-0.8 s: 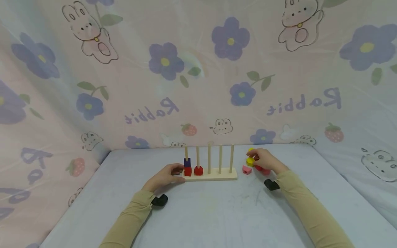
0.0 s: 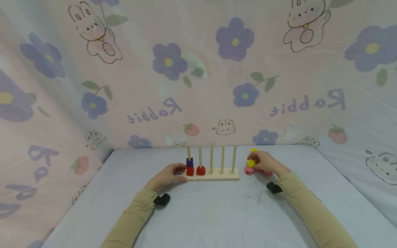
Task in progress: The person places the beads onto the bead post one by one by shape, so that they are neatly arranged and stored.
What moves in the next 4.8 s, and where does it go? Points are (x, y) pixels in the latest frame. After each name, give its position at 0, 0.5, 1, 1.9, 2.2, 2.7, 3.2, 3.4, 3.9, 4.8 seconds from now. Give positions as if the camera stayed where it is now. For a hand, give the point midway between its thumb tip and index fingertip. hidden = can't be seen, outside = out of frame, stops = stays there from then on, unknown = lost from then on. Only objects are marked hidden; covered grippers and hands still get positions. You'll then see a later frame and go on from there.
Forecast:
yellow bead: (251, 163) (250, 159) (248, 148) (218, 134) (208, 139) (202, 141) (200, 146) (200, 148) (200, 151) (201, 165)
right hand: (253, 165) (253, 160) (249, 148) (220, 134) (210, 138) (204, 141) (201, 146) (201, 148) (203, 150) (205, 163)

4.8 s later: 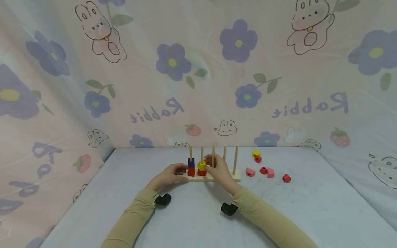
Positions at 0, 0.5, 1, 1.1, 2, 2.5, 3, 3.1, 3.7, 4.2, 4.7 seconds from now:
yellow bead: (256, 153) (256, 153) (256, 153) (256, 153) (256, 153) (255, 153) (253, 156) (253, 156) (252, 158) (248, 141) (228, 129)
right hand: (206, 163) (218, 168) (253, 155) (256, 153) (261, 147) (259, 151) (257, 156) (256, 156) (253, 158) (251, 140) (231, 128)

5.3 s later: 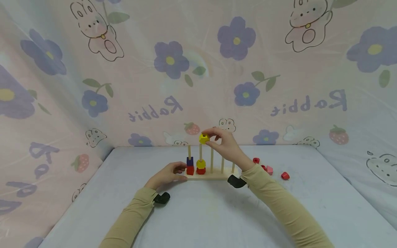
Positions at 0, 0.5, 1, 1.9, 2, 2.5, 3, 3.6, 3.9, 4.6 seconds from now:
yellow bead: (204, 138) (200, 142) (200, 151) (201, 158) stops
right hand: (206, 138) (202, 141) (202, 148) (205, 157) (207, 157) (221, 169) (250, 173) (251, 171) (251, 169) (251, 167)

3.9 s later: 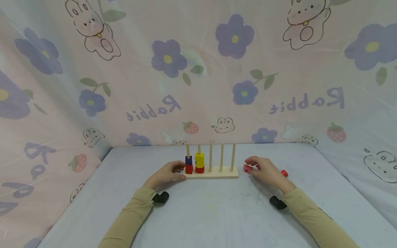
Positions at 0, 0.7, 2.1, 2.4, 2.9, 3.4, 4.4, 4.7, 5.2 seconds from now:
pink bead: (247, 168) (249, 165) (221, 138) (212, 140) (211, 145) (211, 151) (210, 169) stops
right hand: (250, 168) (250, 165) (224, 137) (214, 140) (211, 144) (215, 146) (215, 168) (215, 168) (219, 169)

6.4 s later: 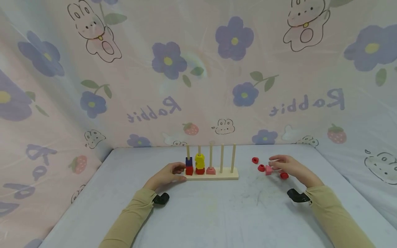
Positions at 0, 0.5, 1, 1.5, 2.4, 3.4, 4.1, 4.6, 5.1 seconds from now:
pink bead: (269, 170) (268, 170) (265, 171) (264, 173) (260, 150) (216, 140) (211, 146) (210, 149) (210, 154)
right hand: (272, 162) (269, 170) (267, 173) (266, 175) (264, 150) (220, 139) (212, 145) (213, 146) (214, 152)

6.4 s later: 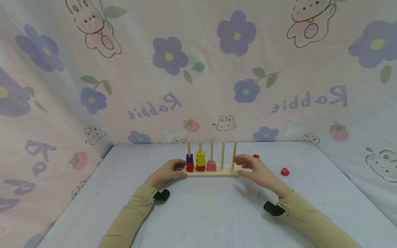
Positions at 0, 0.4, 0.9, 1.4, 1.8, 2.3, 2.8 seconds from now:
red bead: (285, 172) (285, 172) (285, 172) (285, 172) (284, 170) (266, 145) (241, 135)
right hand: (238, 166) (264, 164) (283, 167) (286, 172) (284, 170) (267, 147) (244, 135)

